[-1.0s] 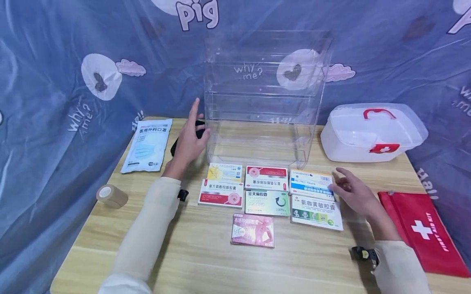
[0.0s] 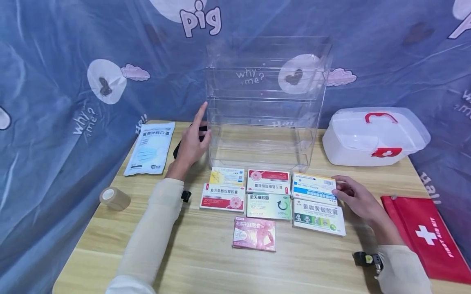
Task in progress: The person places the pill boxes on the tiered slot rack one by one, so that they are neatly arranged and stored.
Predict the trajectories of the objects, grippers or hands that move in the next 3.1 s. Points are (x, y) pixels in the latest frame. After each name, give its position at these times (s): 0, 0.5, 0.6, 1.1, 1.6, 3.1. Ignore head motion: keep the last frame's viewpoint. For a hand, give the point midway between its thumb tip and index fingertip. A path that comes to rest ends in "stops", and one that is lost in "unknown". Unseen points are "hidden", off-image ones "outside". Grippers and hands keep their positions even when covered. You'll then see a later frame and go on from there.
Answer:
white and blue pill box with orange stripe: (315, 188) (320, 188) (321, 188) (321, 149) (297, 68) (245, 49)
right hand: (338, 185) (345, 184) (347, 182) (354, 142) (329, 57) (275, 34)

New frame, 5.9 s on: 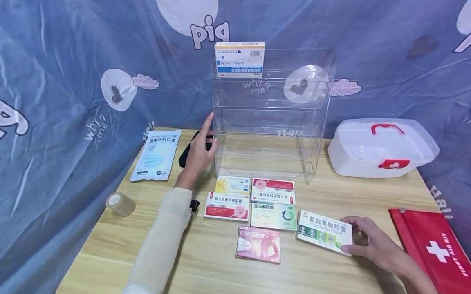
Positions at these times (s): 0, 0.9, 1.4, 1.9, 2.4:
large white pill box with green picture strip: (325, 232) (325, 191) (314, 117) (303, 52) (297, 42)
right hand: (347, 237) (353, 191) (347, 114) (343, 39) (335, 22)

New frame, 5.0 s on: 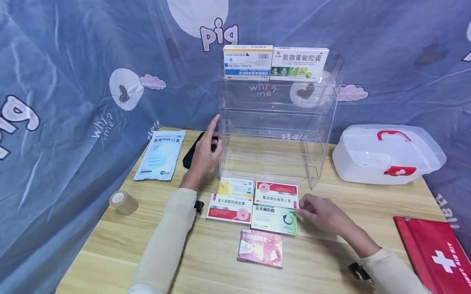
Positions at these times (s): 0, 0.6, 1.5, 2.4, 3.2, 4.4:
pale green pill box with circular arrow: (274, 220) (281, 220) (299, 222) (306, 151) (285, 87) (246, 95)
right hand: (303, 214) (307, 217) (322, 225) (335, 152) (313, 81) (272, 89)

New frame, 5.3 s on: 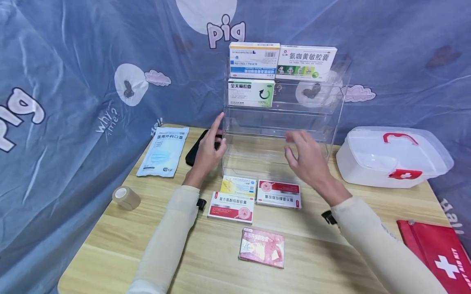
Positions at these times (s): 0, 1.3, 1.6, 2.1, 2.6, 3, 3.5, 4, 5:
red and white pill box: (279, 194) (308, 209) (309, 210) (308, 214) (309, 190) (320, 131) (315, 84) (307, 83) (299, 94)
right hand: (291, 142) (327, 203) (328, 205) (331, 209) (339, 188) (354, 129) (348, 75) (340, 67) (332, 82)

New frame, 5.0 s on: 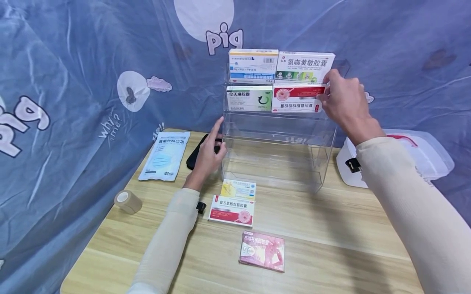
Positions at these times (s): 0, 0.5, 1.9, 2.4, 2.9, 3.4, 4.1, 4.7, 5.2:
pink-red pill box: (262, 251) (262, 251) (262, 251) (263, 250) (268, 249) (281, 203) (292, 126) (278, 126) (252, 125)
right hand: (331, 87) (331, 89) (289, 231) (278, 256) (284, 249) (301, 200) (318, 122) (302, 120) (273, 119)

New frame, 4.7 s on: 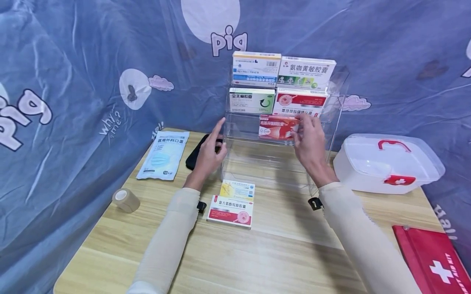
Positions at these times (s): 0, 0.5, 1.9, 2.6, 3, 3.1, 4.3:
pink-red pill box: (279, 128) (253, 126) (247, 125) stops
red and white pill box: (230, 212) (230, 212) (230, 211) (268, 220) (268, 226) (267, 228) (301, 117)
right hand: (302, 123) (274, 121) (254, 210) (288, 220) (288, 225) (288, 226) (330, 114)

